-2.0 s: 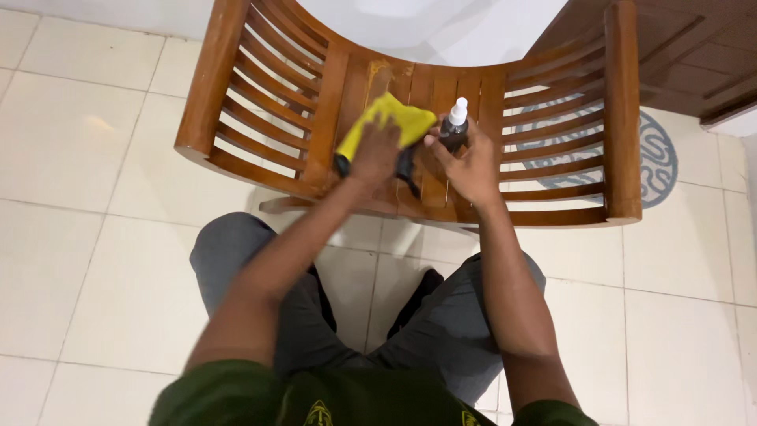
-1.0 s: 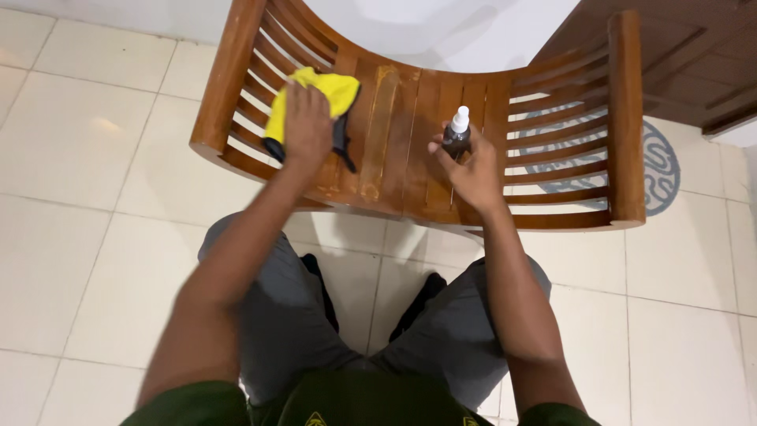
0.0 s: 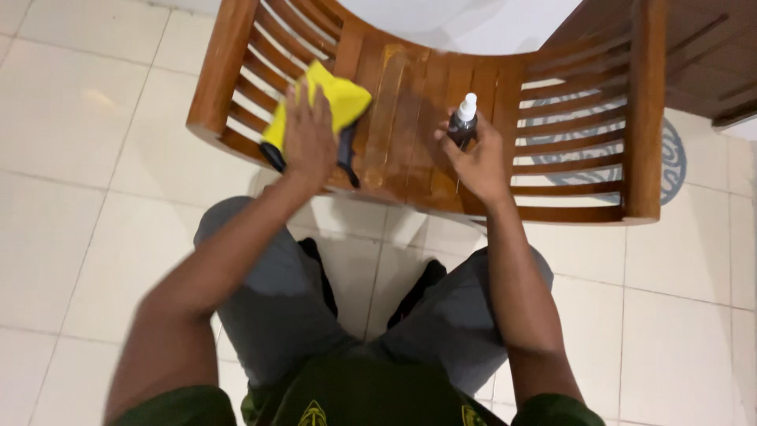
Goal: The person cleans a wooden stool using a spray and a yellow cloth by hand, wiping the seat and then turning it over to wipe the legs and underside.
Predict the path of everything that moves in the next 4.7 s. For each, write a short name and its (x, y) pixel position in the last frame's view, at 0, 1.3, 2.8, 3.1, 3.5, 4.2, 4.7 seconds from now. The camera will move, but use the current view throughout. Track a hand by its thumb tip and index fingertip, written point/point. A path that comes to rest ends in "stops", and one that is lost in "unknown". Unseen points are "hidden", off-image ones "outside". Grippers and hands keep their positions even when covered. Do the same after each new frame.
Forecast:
yellow cloth with dark trim: (317, 116) (391, 151) (320, 88) (371, 115) (409, 130) (415, 117) (378, 104)
small spray bottle with white nozzle: (462, 123) (461, 122) (460, 123) (459, 124) (457, 126) (384, 125) (332, 92)
left hand: (343, 135)/(327, 94) (415, 169)/(407, 138) (350, 108)/(322, 59) (398, 138)/(375, 93) (427, 137)/(418, 109) (397, 134)/(397, 111) (345, 94)/(344, 83)
right hand: (441, 134)/(452, 114) (437, 132)/(448, 113) (438, 135)/(450, 115) (436, 135)/(448, 115) (434, 138)/(446, 118) (378, 151)/(389, 113) (337, 131)/(357, 90)

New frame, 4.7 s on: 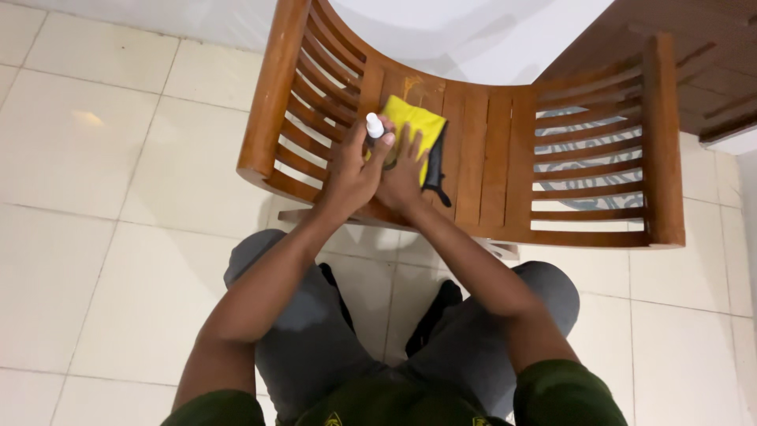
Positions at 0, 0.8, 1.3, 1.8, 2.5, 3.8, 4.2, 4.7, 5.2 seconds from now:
yellow cloth with dark trim: (409, 142) (453, 141) (449, 96) (432, 155) (462, 152) (457, 143) (418, 114) (420, 185) (423, 168)
right hand: (364, 166)/(384, 127) (415, 167)/(436, 132) (398, 119)/(435, 84) (386, 195)/(415, 148) (419, 175)/(452, 137) (413, 168)/(448, 129) (377, 134)/(412, 97) (379, 214)/(407, 169) (381, 189)/(414, 150)

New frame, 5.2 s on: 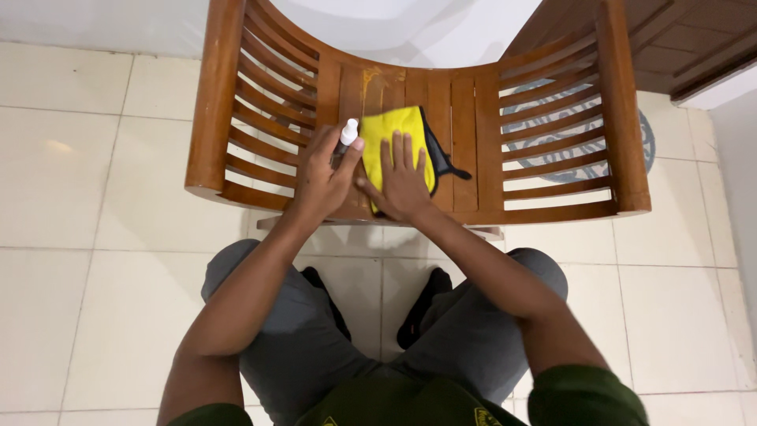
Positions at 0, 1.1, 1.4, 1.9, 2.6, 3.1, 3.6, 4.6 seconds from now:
yellow cloth with dark trim: (399, 156) (365, 183) (365, 183) (383, 194) (405, 201) (404, 201) (406, 204) (390, 110)
small spray bottle with white nozzle: (345, 142) (389, 167) (407, 169) (423, 165) (387, 125) (385, 113) (390, 98) (495, 155)
left hand: (361, 140)/(354, 124) (391, 156)/(382, 146) (401, 169)/(390, 150) (405, 216)/(404, 185) (421, 229)/(425, 198) (422, 230)/(424, 196) (425, 227)/(424, 193) (412, 115)/(390, 78)
right hand: (359, 182)/(388, 139) (387, 191)/(409, 152) (393, 184)/(398, 166) (408, 137)/(418, 176) (351, 131)/(391, 121) (348, 119)/(388, 113) (354, 99)/(380, 97) (513, 124)/(486, 154)

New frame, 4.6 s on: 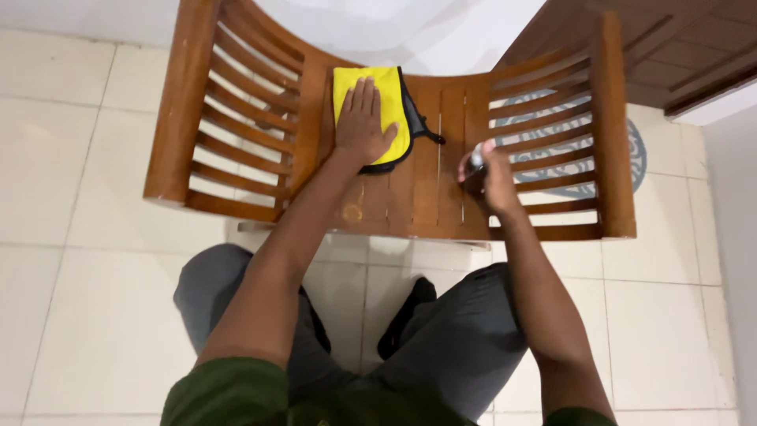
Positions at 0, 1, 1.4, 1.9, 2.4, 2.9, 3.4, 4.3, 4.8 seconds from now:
yellow cloth with dark trim: (371, 117) (359, 121) (356, 201) (362, 144) (367, 101) (356, 124) (362, 198) (371, 95) (310, 75)
small spray bottle with white nozzle: (475, 169) (463, 166) (465, 165) (461, 169) (460, 167) (456, 164) (462, 163) (453, 169) (454, 169)
left hand: (395, 122)/(373, 83) (374, 135)/(364, 100) (386, 214)/(365, 180) (392, 147)/(376, 106) (390, 104)/(378, 65) (377, 138)/(361, 94) (388, 220)/(369, 173) (395, 105)/(380, 67) (320, 74)/(320, 41)
right hand: (494, 139)/(467, 168) (463, 148)/(456, 171) (467, 147)/(460, 170) (460, 152)/(457, 176) (458, 154)/(455, 173) (451, 152)/(454, 173) (458, 151)/(459, 174) (448, 157)/(448, 175) (450, 157)/(451, 177)

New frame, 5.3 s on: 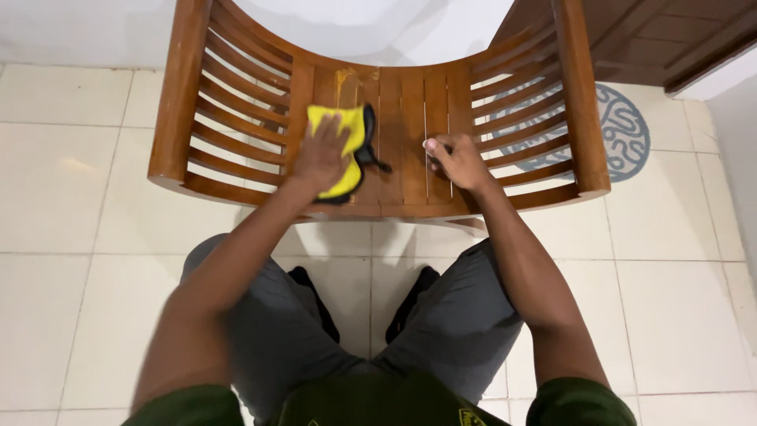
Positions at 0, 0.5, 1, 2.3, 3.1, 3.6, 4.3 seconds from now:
yellow cloth with dark trim: (338, 151) (355, 149) (354, 92) (362, 188) (327, 152) (360, 103) (280, 70)
left hand: (349, 156)/(346, 127) (370, 153)/(362, 123) (373, 94)/(363, 63) (377, 199)/(369, 163) (347, 156)/(330, 119) (379, 108)/(363, 76) (301, 72)/(286, 41)

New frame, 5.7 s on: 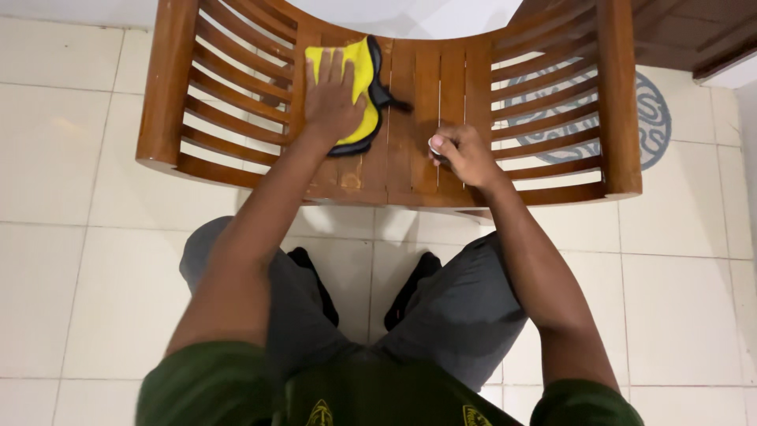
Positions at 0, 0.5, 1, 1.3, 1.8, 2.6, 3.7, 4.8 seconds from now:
yellow cloth with dark trim: (344, 93) (312, 30) (176, 103) (191, 107) (229, 16) (181, 108) (298, 33) (388, 187)
small spray bottle with white nozzle: (439, 148) (439, 150) (418, 159) (412, 163) (414, 161) (418, 159) (438, 168) (466, 185)
left hand: (363, 95)/(347, 60) (314, 30)/outside (200, 102)/(175, 45) (208, 125)/(166, 55) (222, 7)/outside (199, 142)/(168, 81) (323, 31)/outside (416, 200)/(401, 163)
right hand: (434, 137)/(436, 155) (434, 137)/(435, 156) (411, 148)/(416, 166) (405, 153)/(411, 169) (405, 152)/(412, 169) (411, 148)/(414, 166) (437, 153)/(431, 172) (474, 170)/(456, 191)

